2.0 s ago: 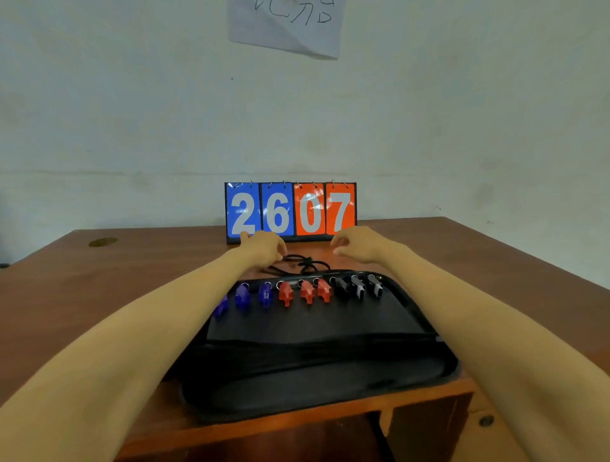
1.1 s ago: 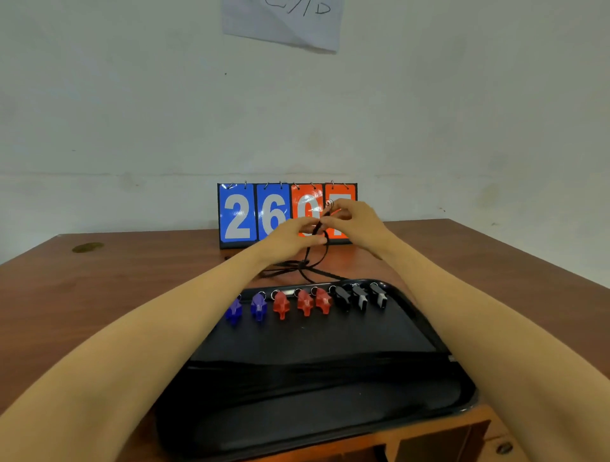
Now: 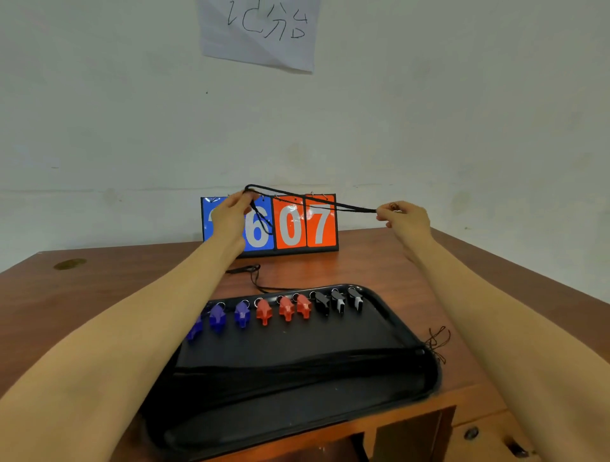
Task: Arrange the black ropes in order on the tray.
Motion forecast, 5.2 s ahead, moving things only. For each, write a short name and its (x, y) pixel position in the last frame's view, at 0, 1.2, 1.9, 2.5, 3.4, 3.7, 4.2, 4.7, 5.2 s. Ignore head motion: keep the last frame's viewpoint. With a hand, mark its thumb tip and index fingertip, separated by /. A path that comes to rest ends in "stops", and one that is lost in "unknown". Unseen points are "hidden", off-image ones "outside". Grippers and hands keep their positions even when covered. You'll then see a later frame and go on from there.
black lanyard rope: (295, 196) (306, 357) (303, 356) (283, 362) (377, 346) (380, 351) (388, 351) (396, 352) hidden
left hand: (253, 195)/(258, 196) (192, 368)/(187, 374) (224, 379)/(223, 356) (264, 280)/(265, 278) (371, 347)/(355, 342) (383, 366)/(368, 350) (391, 361)/(379, 350) (393, 360)/(377, 353) (398, 364)/(376, 345)
right hand: (379, 212)/(378, 211) (426, 347)/(429, 347) (407, 357)/(391, 341) (345, 304)/(346, 306) (366, 336)/(371, 331) (384, 325)/(379, 322) (379, 320)/(382, 322) (422, 328)/(427, 332) (423, 310)/(419, 308)

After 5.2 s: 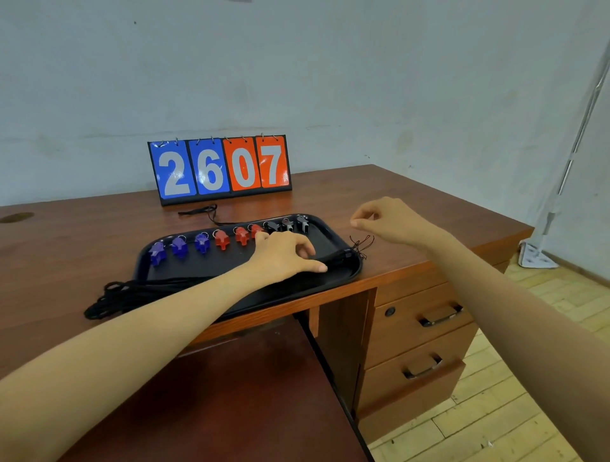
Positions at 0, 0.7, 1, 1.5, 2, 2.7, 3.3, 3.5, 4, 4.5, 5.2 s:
black lanyard rope: (211, 213) (225, 221) (220, 201) (201, 178) (192, 168) (222, 257) (240, 282) (238, 284) hidden hidden hidden
left hand: (330, 262)/(315, 253) (218, 225)/(226, 221) (216, 198)/(216, 202) (176, 173)/(176, 181) (150, 161)/(155, 168) (141, 262)/(136, 270) (158, 285)/(160, 279) (167, 290)/(165, 265) (165, 236)/(160, 230) (175, 269)/(170, 278) (143, 252)/(132, 258)
right hand: (350, 220)/(348, 222) (247, 212)/(250, 212) (233, 217)/(244, 220) (253, 175)/(255, 184) (266, 170)/(268, 172) (339, 230)/(338, 233) (352, 251)/(355, 252) (346, 255)/(345, 237) (316, 226)/(319, 221) (297, 244)/(301, 245) (312, 224)/(317, 219)

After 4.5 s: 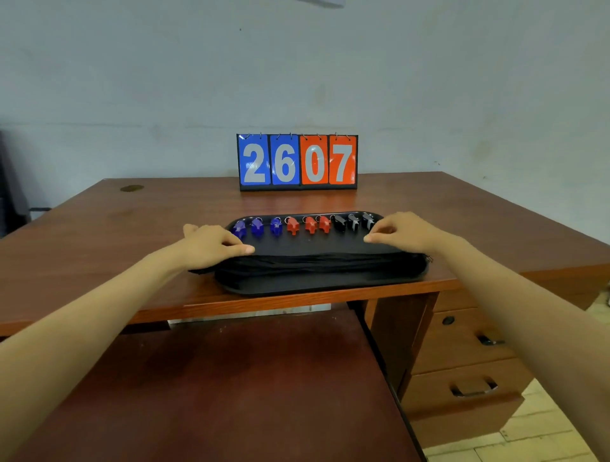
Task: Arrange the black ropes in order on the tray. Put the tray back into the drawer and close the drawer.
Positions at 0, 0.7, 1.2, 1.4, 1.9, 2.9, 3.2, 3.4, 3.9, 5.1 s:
black plastic tray: (316, 251) (317, 251) (318, 252) (316, 253) (319, 237) (325, 396) (312, 437) (287, 436) (244, 436) outside
wooden pull-out drawer: (238, 391) (238, 391) (238, 391) (238, 391) (238, 391) (238, 391) (238, 391) (238, 391) (238, 391) outside
left hand: (258, 244)/(250, 252) (232, 227)/(221, 231) (230, 239)/(231, 237) (230, 238)/(235, 235) (227, 217)/(230, 210) (166, 361)/(171, 327) (153, 402)/(160, 364) (141, 405)/(147, 370) (106, 400)/(110, 373) outside
right hand: (364, 238)/(367, 240) (380, 222)/(384, 218) (389, 233)/(385, 228) (390, 232)/(386, 224) (403, 218)/(401, 209) (466, 345)/(458, 318) (447, 376)/(441, 347) (414, 377)/(414, 350) (363, 383)/(364, 356) outside/(334, 461)

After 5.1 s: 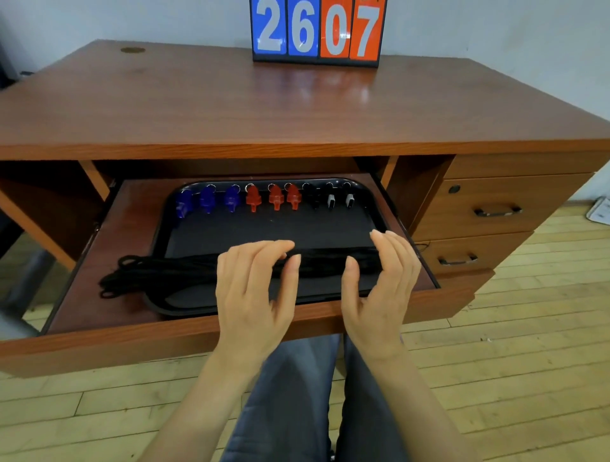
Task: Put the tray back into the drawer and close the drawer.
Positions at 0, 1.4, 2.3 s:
wooden pull-out drawer: (243, 271) (243, 201) (296, 192)
left hand: (291, 253)/(289, 241) (262, 220)/(257, 181) (349, 64)/(335, 55)
right hand: (352, 257)/(372, 232) (311, 224)/(313, 184) (406, 89)/(411, 63)

